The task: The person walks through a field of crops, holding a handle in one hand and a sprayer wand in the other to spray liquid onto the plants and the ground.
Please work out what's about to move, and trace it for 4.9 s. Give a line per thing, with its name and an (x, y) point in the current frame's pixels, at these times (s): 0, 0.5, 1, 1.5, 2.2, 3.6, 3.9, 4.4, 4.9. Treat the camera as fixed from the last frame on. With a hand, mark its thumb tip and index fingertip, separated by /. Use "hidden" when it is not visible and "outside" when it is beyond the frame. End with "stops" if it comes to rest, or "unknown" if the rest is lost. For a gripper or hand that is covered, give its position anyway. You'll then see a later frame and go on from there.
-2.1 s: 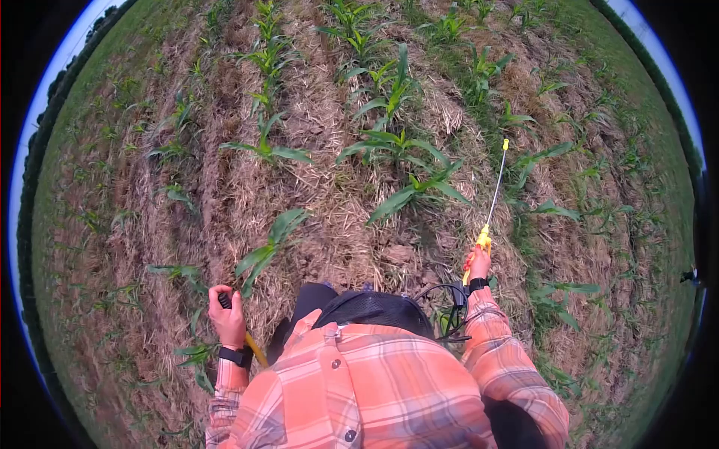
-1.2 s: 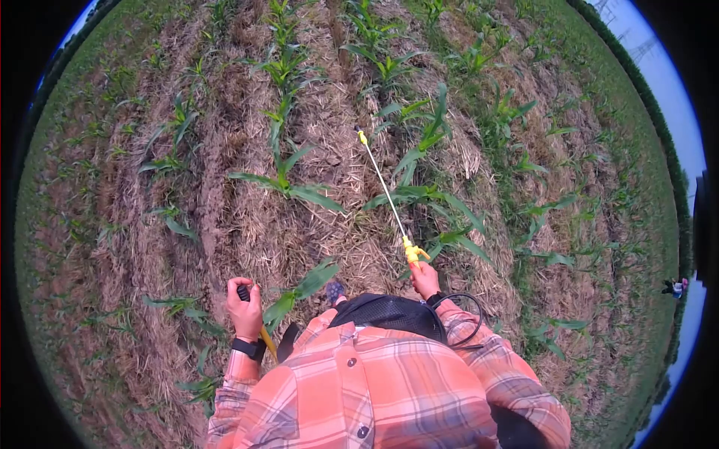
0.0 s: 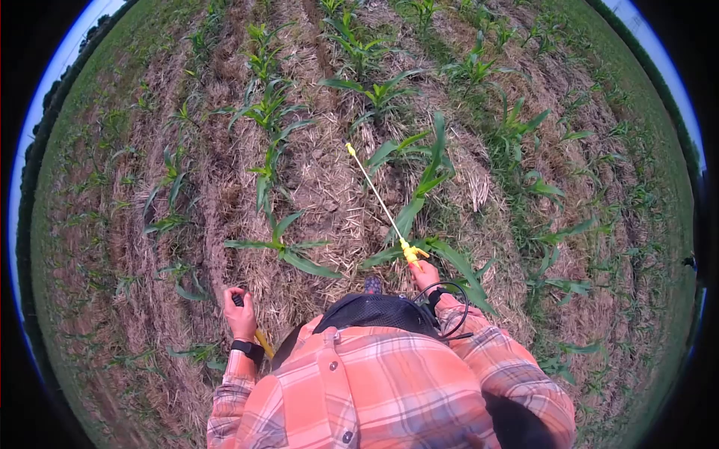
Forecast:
yellow and metal sprayer wand: (386, 212) (454, 186) (330, 163) (276, 168) (385, 99) (307, 73) (354, 45) (383, 36) (309, 34)
yellow pump handle with black grip: (240, 306) (227, 287) (231, 213) (181, 189) (165, 153) (235, 80) (241, 78) (222, 37) (235, 53)
left hand: (245, 293)/(240, 293) (230, 273)/(226, 272) (236, 202)/(231, 201) (189, 179)/(186, 179) (174, 145)/(170, 143) (241, 76)/(239, 75) (245, 74)/(243, 73) (229, 33)/(226, 32) (240, 50)/(238, 49)
right hand: (410, 263)/(411, 267) (451, 226)/(449, 235) (364, 206)/(369, 209) (326, 191)/(331, 194) (386, 133)/(385, 141) (341, 86)/(345, 90) (368, 67)/(369, 72) (382, 54)/(381, 60) (322, 47)/(325, 51)

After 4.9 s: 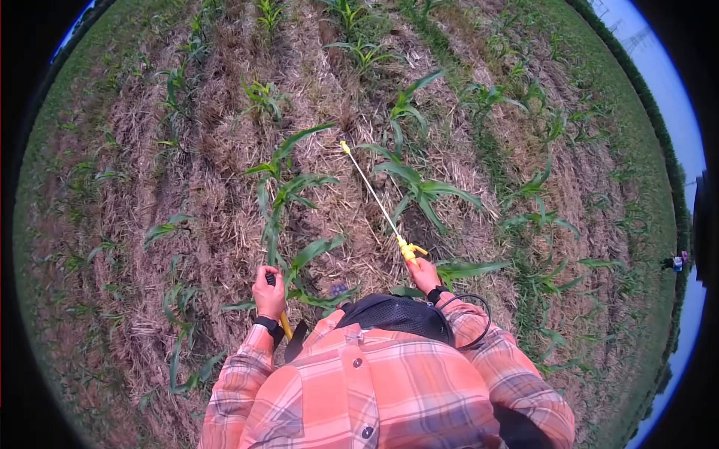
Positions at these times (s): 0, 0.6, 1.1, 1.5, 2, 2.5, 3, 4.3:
yellow and metal sprayer wand: (381, 208) (299, 204) (381, 138) (439, 116) (411, 97) (300, 91) (300, 77) (404, 39)
yellow pump handle with black grip: (272, 286) (228, 278) (248, 205) (255, 161) (235, 135) (211, 131) (216, 96) (255, 26)
left hand: (278, 276)/(274, 273) (234, 264)/(228, 264) (254, 193)/(249, 190) (260, 150)/(256, 146) (242, 126)/(237, 125) (218, 123)/(214, 121) (222, 90)/(218, 88) (261, 24)/(257, 22)
right hand: (408, 262)/(410, 266) (360, 234)/(362, 233) (407, 182)/(409, 187) (444, 155)/(442, 163) (416, 130)/(416, 139) (340, 117)/(345, 122) (338, 96)/(343, 101) (404, 57)/(403, 63)

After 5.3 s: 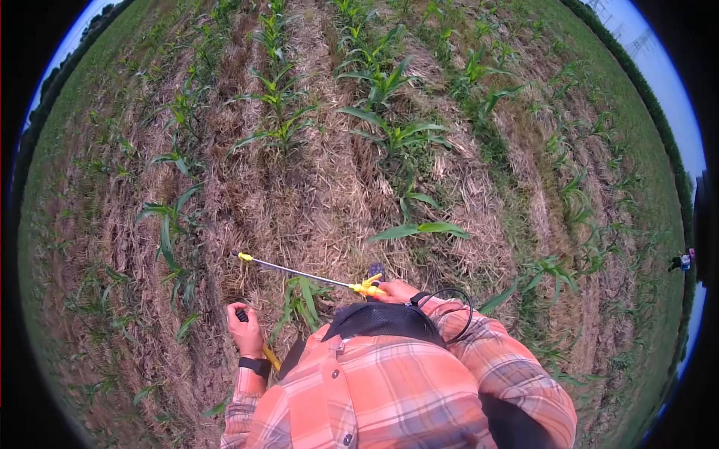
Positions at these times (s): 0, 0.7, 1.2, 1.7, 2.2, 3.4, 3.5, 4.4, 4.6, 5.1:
yellow and metal sprayer wand: (313, 276) (433, 172) (454, 157) (341, 127) (288, 131) (422, 66) (411, 62) (283, 56) (303, 44) (367, 29)
yellow pump handle with black grip: (245, 322) (271, 237) (259, 199) (221, 180) (214, 157) (253, 73) (255, 63) (235, 56) (242, 44) (265, 20)
left hand: (250, 311)/(245, 309) (277, 225)/(272, 223) (264, 188)/(259, 185) (227, 171)/(223, 169) (221, 148)/(217, 147) (258, 69)/(255, 67) (261, 60)/(258, 58) (240, 53)/(238, 52) (247, 42)/(245, 41) (270, 19)/(268, 18)
right hand: (377, 297)/(380, 294) (442, 220)/(441, 227) (450, 190)/(448, 199) (367, 163)/(372, 170) (337, 149)/(340, 151) (417, 85)/(416, 93) (407, 82)/(407, 89) (322, 61)/(325, 65) (332, 52)/(335, 58) (374, 45)/(374, 50)

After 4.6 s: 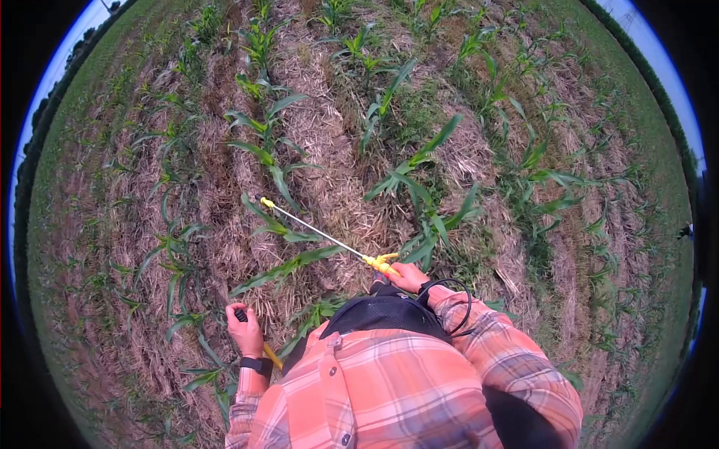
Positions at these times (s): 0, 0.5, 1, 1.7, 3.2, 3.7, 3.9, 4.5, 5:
yellow and metal sprayer wand: (331, 239) (425, 169) (458, 149) (309, 128) (422, 63) (342, 50) (301, 54) (277, 54) (351, 28)
yellow pump handle with black grip: (245, 322) (258, 258) (248, 223) (213, 188) (238, 86) (219, 75) (212, 73) (211, 65) (235, 32)
left hand: (249, 310)/(244, 309) (265, 245)/(259, 244) (253, 211)/(248, 210) (218, 178)/(215, 176) (244, 81)/(241, 80) (225, 72)/(222, 70) (217, 69)/(214, 68) (217, 62)/(214, 61) (240, 30)/(238, 29)
right hand: (387, 275)/(391, 274) (442, 221)/(441, 227) (455, 185)/(453, 196) (348, 163)/(354, 166) (421, 86)/(421, 95) (355, 71)/(357, 78) (325, 68)/(331, 72) (311, 58)/(315, 62) (359, 45)/(362, 50)

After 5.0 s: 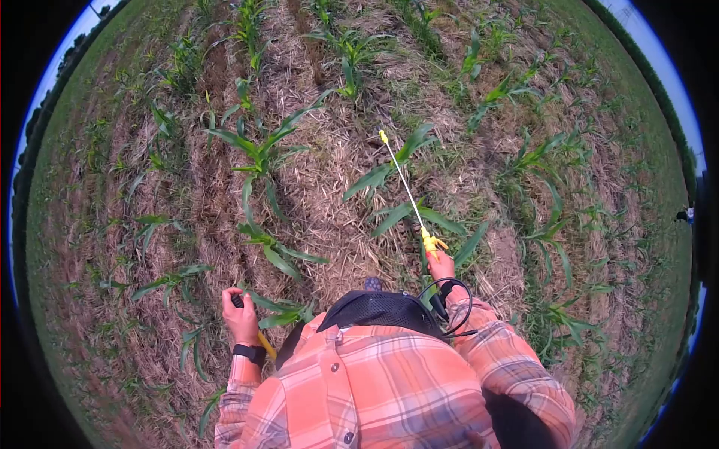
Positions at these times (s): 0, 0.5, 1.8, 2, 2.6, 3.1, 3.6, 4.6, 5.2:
yellow and metal sprayer wand: (411, 199) (454, 189) (293, 126) (325, 105) (412, 92) (368, 61) (278, 61) (358, 28) (351, 20)
yellow pump handle with black grip: (240, 308) (237, 269) (193, 187) (200, 154) (217, 110) (211, 89) (205, 83) (232, 35) (213, 39)
left hand: (245, 295)/(240, 293) (241, 257)/(236, 255) (198, 178)/(194, 177) (205, 145)/(201, 145) (223, 103)/(219, 101) (216, 83)/(213, 82) (210, 79)/(207, 78) (236, 33)/(233, 31) (218, 36)/(215, 36)
right hand: (427, 254)/(429, 257) (449, 222)/(447, 233) (331, 152)/(336, 154) (351, 136)/(358, 141) (411, 118)/(410, 126) (372, 84)/(373, 92) (310, 69)/(316, 73) (361, 43)/(360, 48) (350, 35)/(349, 38)

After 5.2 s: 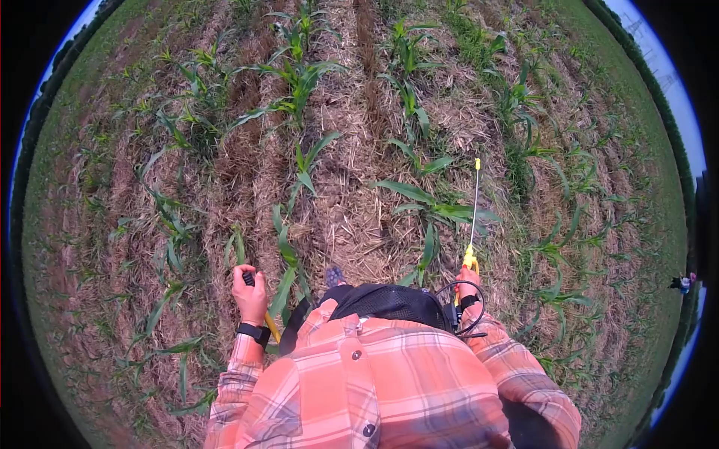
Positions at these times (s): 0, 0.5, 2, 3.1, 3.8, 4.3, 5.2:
yellow and metal sprayer wand: (473, 228) (341, 181) (470, 134) (336, 60) (443, 63) (421, 43) (311, 21)
yellow pump handle with black grip: (252, 286) (223, 258) (265, 99) (258, 61) (281, 2) (286, 16) outside
left hand: (258, 273)/(252, 272) (229, 245)/(223, 244) (273, 93)/(269, 90) (264, 57)/(262, 55) (289, 2)/outside (291, 14)/(289, 12) outside
right hand: (464, 265)/(460, 272) (382, 234)/(386, 238) (460, 160)/(456, 167) (369, 80)/(373, 86) (440, 83)/(439, 88) (421, 62)/(419, 66) (349, 24)/(353, 28)

